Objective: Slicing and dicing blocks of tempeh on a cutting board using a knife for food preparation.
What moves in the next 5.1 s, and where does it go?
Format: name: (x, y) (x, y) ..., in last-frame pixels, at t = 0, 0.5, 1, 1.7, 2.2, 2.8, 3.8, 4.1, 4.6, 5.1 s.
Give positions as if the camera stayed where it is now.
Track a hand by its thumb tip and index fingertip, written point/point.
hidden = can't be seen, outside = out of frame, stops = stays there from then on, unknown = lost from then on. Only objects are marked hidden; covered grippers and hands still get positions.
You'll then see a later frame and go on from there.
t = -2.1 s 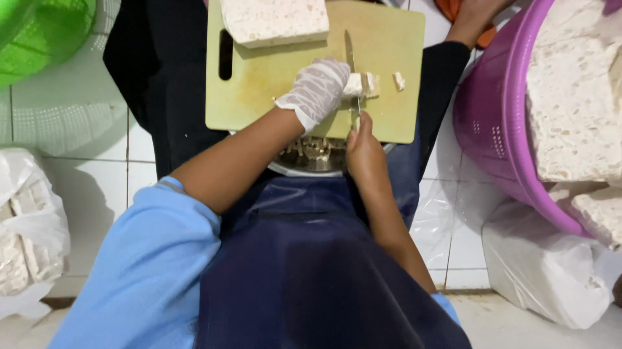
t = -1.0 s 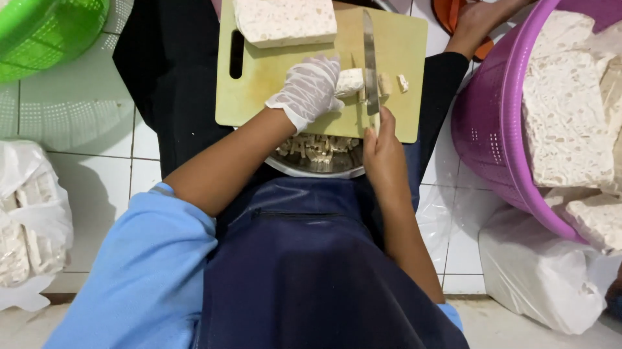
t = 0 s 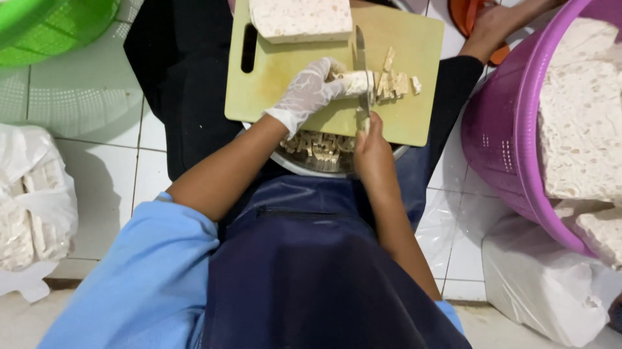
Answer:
kitchen knife with cream handle: (363, 89) (370, 86) (369, 106) (368, 107) (348, 119) (355, 114) (423, 126) (411, 106) (368, 150) (379, 158)
white tempeh block: (301, 16) (301, 16) (301, 16) (301, 16) (301, 16) (301, 16) (301, 16) (301, 16) (301, 16) (318, 21)
stack of tempeh slices: (354, 83) (354, 87) (352, 88) (350, 84) (352, 86) (357, 88) (364, 87) (375, 84) (333, 150) (316, 146)
left hand: (343, 85)/(342, 78) (343, 85)/(342, 78) (347, 88)/(342, 79) (340, 87)/(339, 79) (340, 87)/(338, 81) (338, 87)/(333, 82) (349, 84)/(343, 59) (373, 76)/(366, 65) (323, 158)/(337, 144) (318, 41)/(296, 21)
right hand: (361, 137)/(370, 117) (368, 138)/(378, 115) (366, 150)/(374, 130) (367, 157)/(375, 136) (351, 160)/(357, 139) (359, 165)/(367, 142) (433, 176)/(440, 153) (416, 144)/(419, 123) (396, 184)/(390, 164) (403, 183)/(393, 165)

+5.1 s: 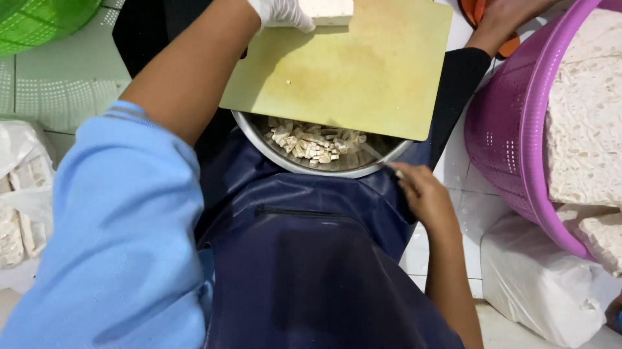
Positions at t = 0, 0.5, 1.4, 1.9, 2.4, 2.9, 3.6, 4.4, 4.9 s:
kitchen knife with cream handle: (377, 156) (386, 101) (365, 101) (365, 97) (368, 91) (357, 90) (353, 90) (360, 110) (357, 106)
white tempeh block: (316, 11) (321, 89) (322, 84) (318, 88) (317, 90) (314, 90) (316, 93) stops
left hand: (316, 32)/(294, 10) (333, 128)/(339, 61) (331, 122)/(352, 70) (331, 125)/(350, 72) (330, 127)/(349, 76) (331, 128)/(347, 75) (331, 127)/(341, 75) stops
right hand: (401, 183)/(391, 164) (386, 154)/(396, 124) (364, 148)/(372, 113) (369, 154)/(376, 119) (370, 145)/(380, 112) (355, 140)/(366, 105) (355, 142)/(364, 107) (362, 158)/(370, 126) (361, 159)/(369, 128)

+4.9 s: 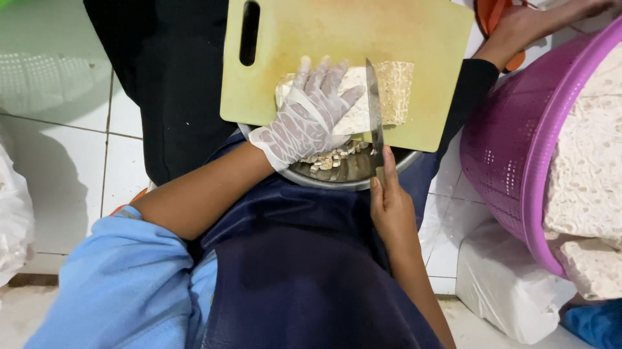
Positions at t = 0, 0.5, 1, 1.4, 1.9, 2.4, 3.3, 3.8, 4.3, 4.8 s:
kitchen knife with cream handle: (376, 124) (371, 118) (367, 111) (374, 116) (362, 108) (453, 136) (455, 145) (440, 139) (422, 130) (421, 119)
white tempeh block: (326, 101) (325, 98) (324, 99) (327, 95) (324, 92) (303, 23) stops
stack of tempeh slices: (395, 93) (395, 93) (395, 93) (395, 93) (395, 93) (388, 97) (389, 74) (381, 95) stops
left hand: (344, 140)/(359, 87) (344, 142)/(359, 90) (343, 138)/(355, 87) (341, 139)/(353, 85) (341, 136)/(352, 79) (360, 83)/(426, 78) (387, 103)/(408, 55) (377, 133)/(392, 80) (382, 131)/(396, 70) (381, 117)/(376, 86)
right hand: (374, 182)/(386, 149) (368, 166)/(379, 132) (365, 171)/(375, 134) (375, 175)/(387, 135) (355, 164)/(367, 125) (428, 179)/(460, 153) (432, 189)/(458, 163) (420, 184)/(444, 154) (406, 178)/(424, 148) (407, 172)/(415, 153)

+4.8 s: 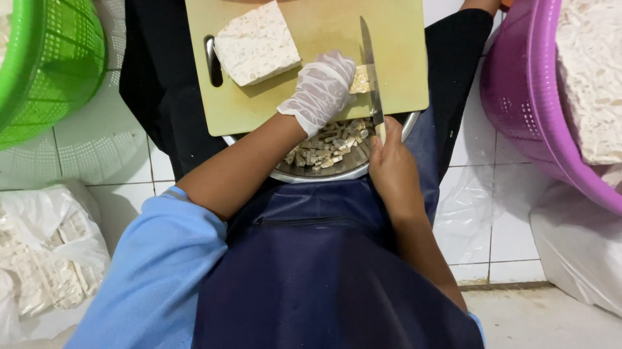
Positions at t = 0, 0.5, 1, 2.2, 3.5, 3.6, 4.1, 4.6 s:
kitchen knife with cream handle: (373, 85) (373, 82) (362, 85) (345, 79) (336, 84) (340, 77) (336, 84) (325, 88)
stack of tempeh slices: (354, 80) (353, 81) (352, 79) (352, 76) (332, 81) (329, 82) stops
left hand: (357, 99)/(342, 73) (352, 104)/(333, 77) (341, 107)/(336, 55) (343, 98)/(329, 73) (311, 87)/(304, 86) stops
right hand: (377, 140)/(382, 120) (377, 140)/(384, 118) (366, 134)/(372, 113) (350, 127)/(355, 110) (348, 132)/(350, 113) (352, 134)/(358, 109) (351, 136)/(355, 113) (340, 135)/(344, 115)

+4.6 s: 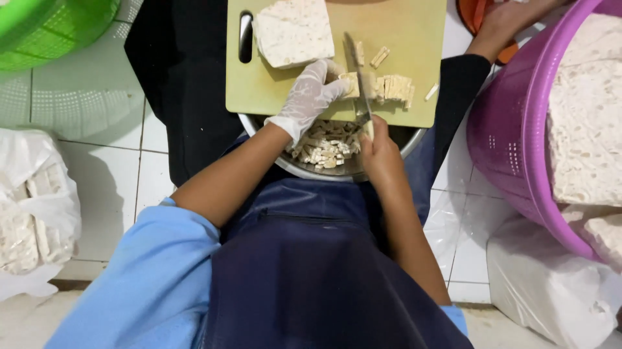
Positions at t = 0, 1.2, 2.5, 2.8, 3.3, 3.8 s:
kitchen knife with cream handle: (360, 90) (347, 101) (400, 96) (382, 74) (364, 70) (358, 70)
white tempeh block: (294, 32) (294, 32) (312, 29) (333, 64) (334, 72) (331, 71)
stack of tempeh slices: (358, 85) (363, 85) (330, 143) hidden hidden hidden
left hand: (348, 84)/(342, 83) (349, 80)/(341, 69) (344, 56)/(318, 1) (347, 96)/(328, 27) (344, 103)/(342, 47) (338, 107)/(342, 47)
right hand: (364, 137)/(369, 119) (348, 139)/(355, 117) (412, 145)/(416, 126) (387, 123)/(396, 106) (378, 122)/(382, 105) (367, 112)/(369, 100)

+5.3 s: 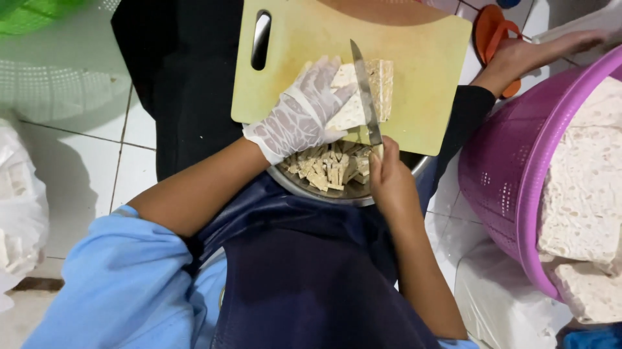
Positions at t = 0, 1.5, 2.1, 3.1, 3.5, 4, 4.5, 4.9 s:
kitchen knife with cream handle: (368, 105) (352, 98) (452, 125) (428, 140) (415, 131) (399, 111) (395, 105) (400, 102)
white tempeh block: (335, 97) (328, 92) (297, 44) stops
left hand: (344, 134)/(351, 87) (340, 130)/(340, 79) (373, 94)/(410, 78) (386, 116)/(372, 80) (391, 119)/(369, 81) (378, 113)/(370, 85) (371, 118)/(369, 87) (370, 118)/(355, 83)
right hand: (373, 158)/(380, 142) (354, 151)/(362, 132) (429, 166)/(432, 156) (412, 180)/(416, 162) (404, 175)/(410, 158) (391, 153)/(396, 145) (388, 152)/(393, 144) (393, 151)/(399, 138)

